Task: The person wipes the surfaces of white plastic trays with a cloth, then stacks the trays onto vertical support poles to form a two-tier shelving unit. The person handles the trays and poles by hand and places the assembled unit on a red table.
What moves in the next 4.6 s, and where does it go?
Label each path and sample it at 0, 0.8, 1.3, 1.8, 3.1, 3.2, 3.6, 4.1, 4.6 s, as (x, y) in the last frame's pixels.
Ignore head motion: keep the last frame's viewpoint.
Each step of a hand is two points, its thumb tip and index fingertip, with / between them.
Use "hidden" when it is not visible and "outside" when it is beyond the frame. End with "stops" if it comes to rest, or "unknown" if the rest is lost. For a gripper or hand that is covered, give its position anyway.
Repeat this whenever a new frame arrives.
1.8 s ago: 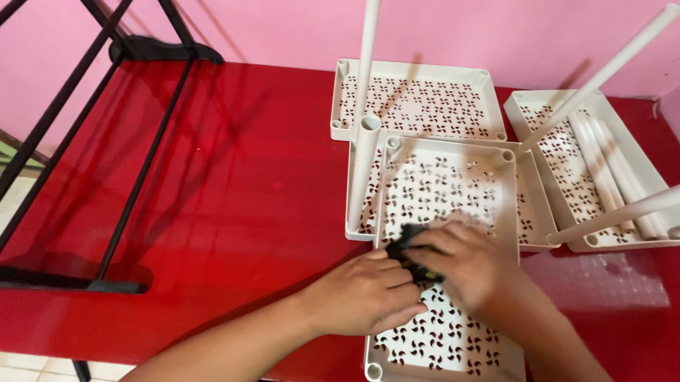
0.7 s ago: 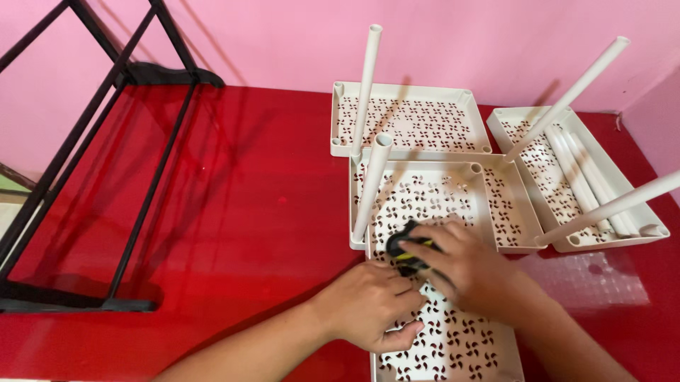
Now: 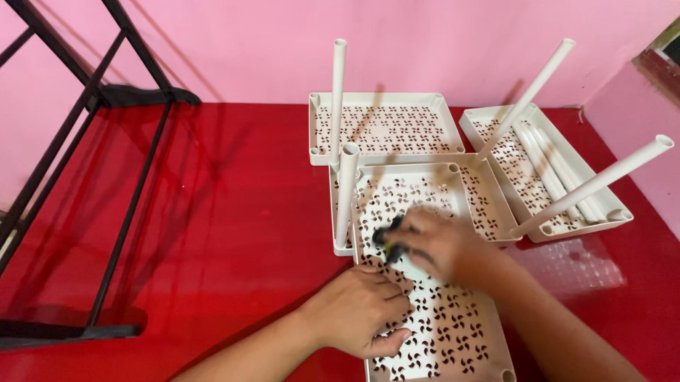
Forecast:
black and yellow cloth: (391, 239) (382, 220) (398, 201) (391, 217) (407, 194) (390, 201) (389, 202) (398, 221) (390, 240)
white perforated plastic tray: (427, 274) (422, 269) (423, 268) (425, 267) (420, 261) stops
left hand: (400, 336)/(388, 318) (399, 333)/(395, 315) (399, 335)/(394, 315) (402, 334)/(398, 314) (399, 321)/(397, 305) (399, 320)/(399, 304) (396, 317)/(393, 303) stops
right hand: (405, 259)/(384, 244) (392, 232)/(375, 214) (402, 216)/(387, 196) (402, 233)/(384, 216) (421, 204)/(409, 185) (405, 220)/(388, 195) (402, 218)/(386, 197) (412, 246)/(394, 216) (417, 261)/(388, 243)

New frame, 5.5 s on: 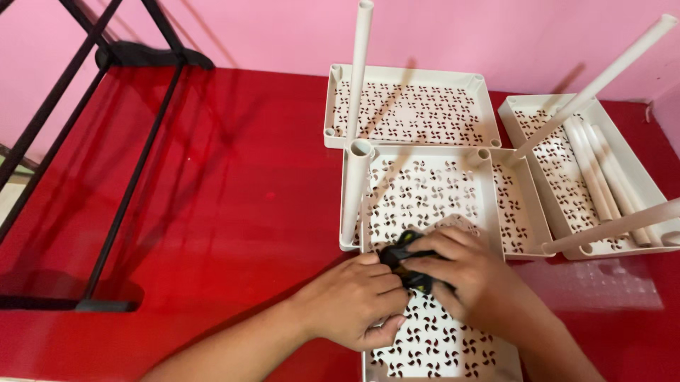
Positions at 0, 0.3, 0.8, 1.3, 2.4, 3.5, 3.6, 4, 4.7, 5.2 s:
black and yellow cloth: (409, 262) (407, 257) (423, 277) (429, 282) (441, 322) (428, 341) (436, 326) (434, 317) (427, 305) (438, 278)
left hand: (396, 321)/(390, 309) (398, 312)/(388, 304) (408, 299)/(392, 297) (405, 300)/(391, 296) (402, 300)/(393, 297) (401, 301)/(396, 295) (400, 299)/(397, 295) (400, 301)/(399, 294) (399, 301)/(396, 294) (401, 301)/(402, 292)
right hand: (433, 284)/(408, 261) (435, 278)/(409, 262) (435, 290)/(425, 282) (449, 308)/(421, 289) (480, 337)/(447, 329) (451, 358)/(427, 345) (469, 346)/(435, 335) (462, 336)/(429, 323) (443, 325)/(417, 305) (458, 301)/(435, 275)

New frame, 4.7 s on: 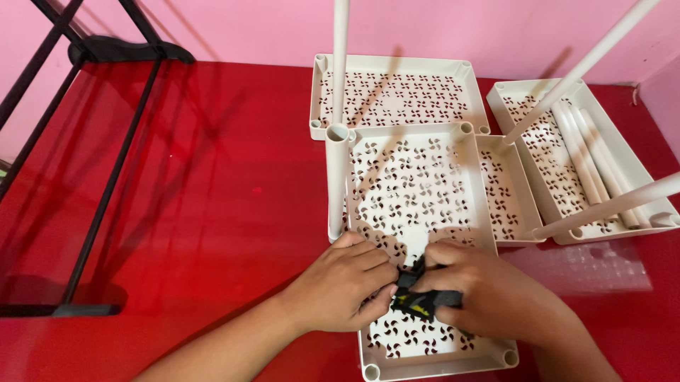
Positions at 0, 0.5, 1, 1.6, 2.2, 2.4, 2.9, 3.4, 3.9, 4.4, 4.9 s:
black and yellow cloth: (420, 295) (431, 268) (413, 253) (422, 247) (413, 268) (423, 239) (409, 261) (427, 243) (408, 243) (422, 236) (411, 253)
white perforated plastic tray: (421, 241) (424, 242) (422, 244) (426, 250) (425, 250) (426, 250) (425, 249) (427, 250) (426, 250) (430, 252) (429, 257)
left hand: (391, 292)/(388, 285) (393, 292)/(394, 283) (394, 292)/(391, 287) (396, 292)/(397, 281) (394, 294)/(387, 289) (396, 294)/(396, 284) (393, 293)/(387, 288) (394, 292)/(399, 279) (378, 296)/(397, 281) stops
right hand: (436, 314)/(409, 296) (451, 290)/(427, 265) (427, 274)/(417, 253) (431, 269)/(414, 242) (419, 284)/(412, 264) (436, 259)/(423, 233) (424, 275)/(413, 251) (435, 259)/(424, 242) (428, 263)/(414, 237) (430, 253)/(422, 223) (427, 268)/(407, 241)

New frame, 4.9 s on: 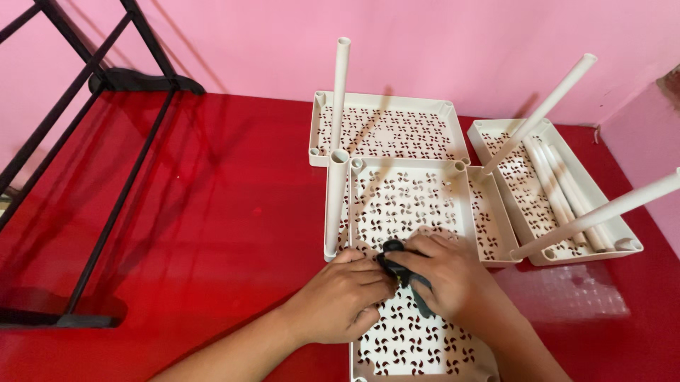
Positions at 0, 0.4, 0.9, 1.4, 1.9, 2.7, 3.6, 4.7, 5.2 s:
black and yellow cloth: (401, 267) (414, 254) (405, 227) (408, 241) (412, 216) (404, 236) (400, 226) (406, 209) (395, 200)
left hand: (370, 312)/(388, 298) (373, 311)/(390, 296) (373, 313)/(385, 300) (369, 312)/(380, 303) (373, 308)/(389, 299) (383, 293)/(383, 289) (395, 279)/(391, 289) (414, 293)/(412, 290) (415, 296)/(417, 289)
right hand: (416, 281)/(396, 255) (423, 266)/(403, 242) (420, 237)/(396, 219) (415, 253)/(399, 236) (413, 250)/(406, 217) (416, 252)/(406, 239) (410, 239)/(404, 229) (408, 222)/(406, 209) (401, 220)/(392, 199)

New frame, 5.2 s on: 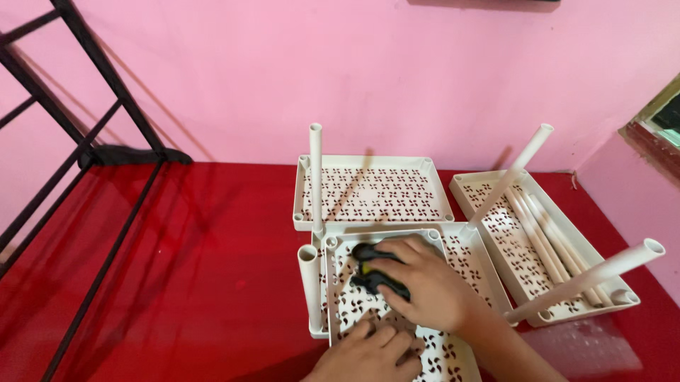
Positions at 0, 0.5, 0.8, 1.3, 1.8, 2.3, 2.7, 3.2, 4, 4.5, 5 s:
black and yellow cloth: (375, 270) (387, 262) (386, 262) (377, 268) (383, 257) (387, 259) (381, 262) (392, 258) (391, 270) (390, 285) (391, 273)
left hand: (405, 372)/(407, 363) (403, 379)/(404, 353) (400, 375)/(404, 354) (405, 376)/(404, 353) (412, 370)/(381, 302) (409, 372)/(382, 306) (404, 374)/(378, 310) (411, 370)/(383, 302) (382, 339)/(377, 312) (378, 335)/(377, 308) (411, 368)/(381, 311)
right hand: (382, 290)/(372, 268) (392, 282)/(383, 264) (395, 283)/(385, 268) (390, 280)/(383, 266) (393, 275)/(387, 250) (395, 273)/(394, 256) (390, 279)/(390, 265) (395, 271)/(396, 256) (397, 278)/(397, 264) (399, 295)/(391, 276) (397, 279)/(399, 267)

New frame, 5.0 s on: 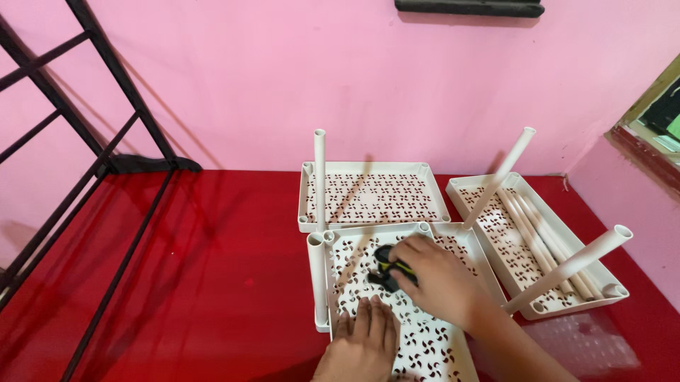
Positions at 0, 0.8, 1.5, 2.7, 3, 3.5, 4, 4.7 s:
black and yellow cloth: (389, 268) (396, 297) (414, 270) (416, 263) (421, 277) (431, 293) (430, 321) (428, 332)
white perforated plastic tray: (393, 323) (403, 326) (390, 329) (395, 300) (396, 297) (393, 286) (392, 292) (389, 290)
left hand: (411, 360)/(380, 306) (383, 333)/(405, 285) (396, 303)/(414, 274) (397, 296)/(424, 268) (401, 307)/(430, 279) (405, 316)/(430, 301) (407, 336)/(428, 328) (403, 339)/(428, 331)
right hand: (395, 275)/(397, 262) (437, 278)/(448, 233) (439, 283)/(441, 240) (441, 283)/(444, 237) (449, 283)/(451, 234) (447, 265)/(447, 231) (442, 268)/(449, 237) (440, 269)/(446, 240)

